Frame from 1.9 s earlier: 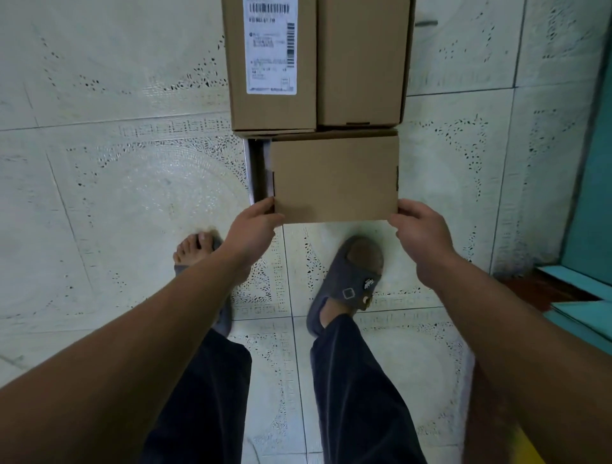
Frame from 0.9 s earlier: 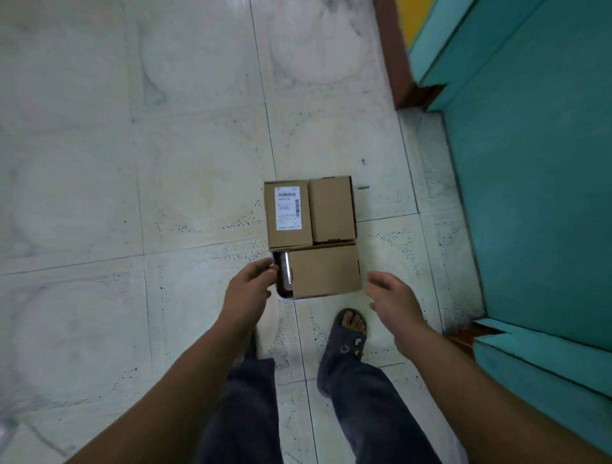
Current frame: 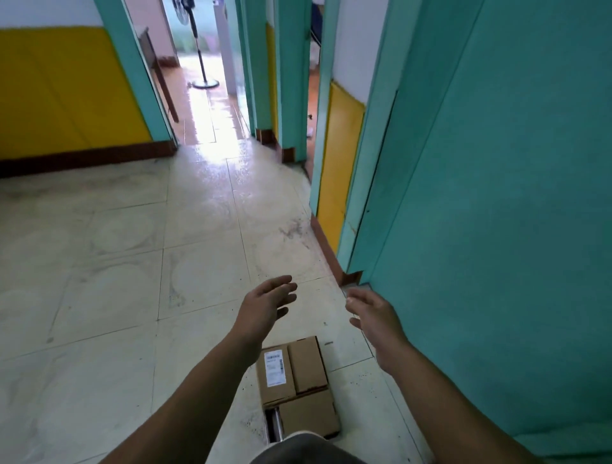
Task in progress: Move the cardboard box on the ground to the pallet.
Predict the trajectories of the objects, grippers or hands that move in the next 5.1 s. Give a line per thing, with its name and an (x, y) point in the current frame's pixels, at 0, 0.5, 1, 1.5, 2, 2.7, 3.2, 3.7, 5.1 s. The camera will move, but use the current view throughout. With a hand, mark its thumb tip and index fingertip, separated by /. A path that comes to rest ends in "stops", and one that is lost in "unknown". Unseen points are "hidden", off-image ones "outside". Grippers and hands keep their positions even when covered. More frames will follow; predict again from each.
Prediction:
left hand: (285, 285)/(294, 277) (311, 320)/(325, 319) outside unknown
right hand: (349, 300)/(345, 290) (363, 380)/(366, 368) outside unknown

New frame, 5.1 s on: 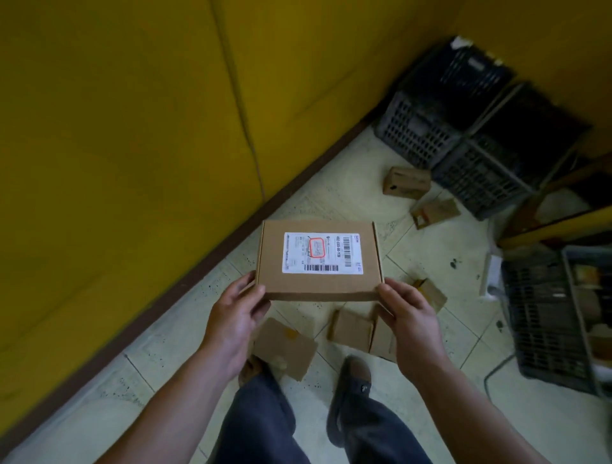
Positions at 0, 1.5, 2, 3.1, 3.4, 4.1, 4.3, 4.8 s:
flat cardboard box with red-stamped label: (319, 258) hidden hidden hidden hidden outside outside outside

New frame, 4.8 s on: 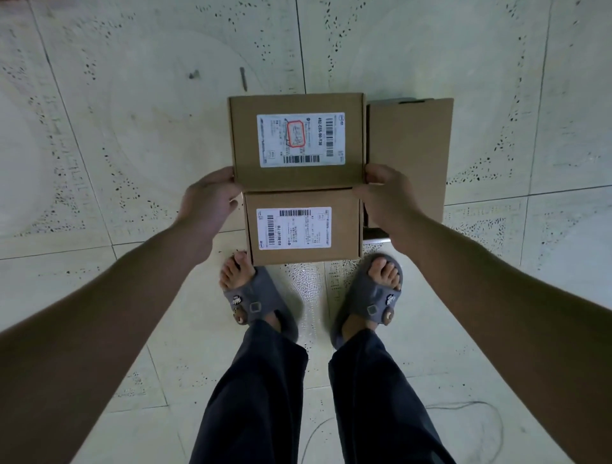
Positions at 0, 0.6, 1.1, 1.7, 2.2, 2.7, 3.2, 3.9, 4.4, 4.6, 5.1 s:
left hand: (243, 188)/(255, 167) (232, 197)/(237, 183) (312, 321)/(341, 294) unknown
right hand: (358, 193)/(345, 174) (361, 201)/(359, 183) (533, 347)/(558, 361) unknown

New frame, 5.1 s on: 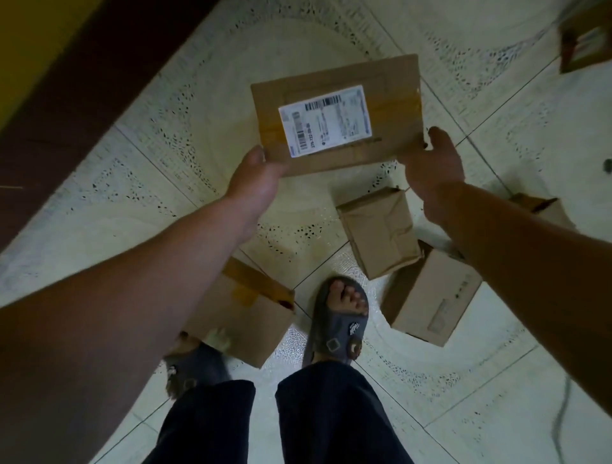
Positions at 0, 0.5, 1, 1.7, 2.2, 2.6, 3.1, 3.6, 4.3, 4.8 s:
cardboard box with yellow tape stripe and white label: (338, 116) (330, 143) (256, 199) hidden hidden hidden hidden hidden outside outside
left hand: (288, 162)/(282, 154) (261, 186)/(264, 152) unknown
right hand: (410, 144)/(431, 125) (417, 188)/(402, 174) unknown

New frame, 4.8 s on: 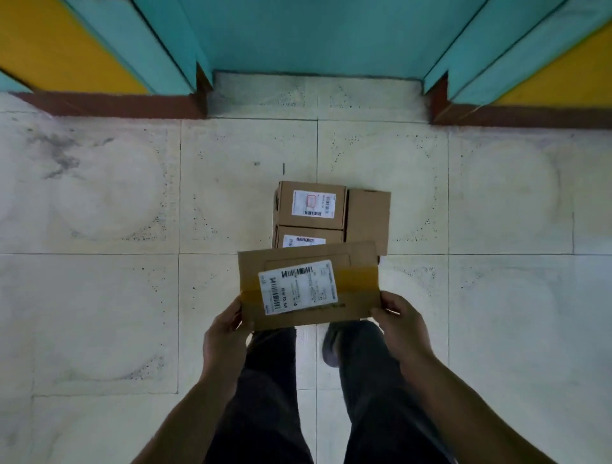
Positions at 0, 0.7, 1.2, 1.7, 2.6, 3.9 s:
cardboard box with yellow tape stripe and white label: (309, 285) (311, 249) (309, 253) (306, 254) (313, 254) hidden
left hand: (252, 315)/(255, 296) (267, 261)/(268, 244) (267, 267)/(273, 252) (267, 268)/(268, 256) (281, 264)/(280, 260) outside
right hand: (377, 305)/(373, 292) (352, 270)/(348, 265) (350, 276)/(347, 268) (349, 275)/(343, 269) (366, 283)/(364, 274) outside

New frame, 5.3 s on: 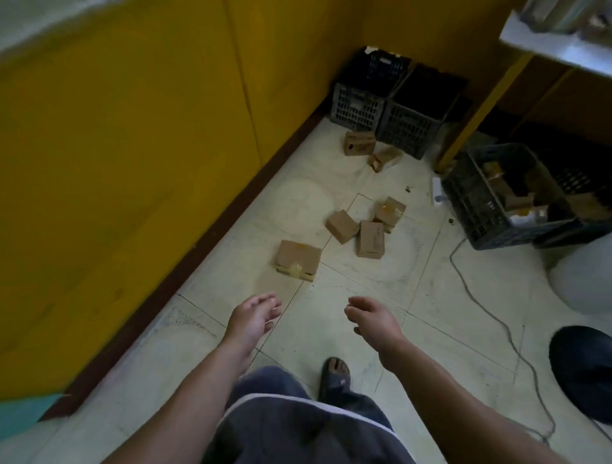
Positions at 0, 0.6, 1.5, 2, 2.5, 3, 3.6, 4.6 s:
cardboard box with orange and clear tape patches: (298, 259) (298, 259) (297, 266) (298, 263) (300, 223) (285, 174) (250, 176) outside
left hand: (270, 301)/(276, 293) (261, 223)/(265, 221) (279, 250)/(271, 248) (282, 249)/(283, 249) (276, 209)/(273, 204) (249, 153)/(245, 149) (231, 176)/(218, 165) outside
right hand: (346, 309)/(348, 298) (319, 236)/(323, 238) (311, 257)/(313, 260) (313, 256)/(309, 252) (322, 206)/(323, 202) (313, 148)/(312, 144) (290, 132)/(278, 127) (111, 446)/(79, 457)

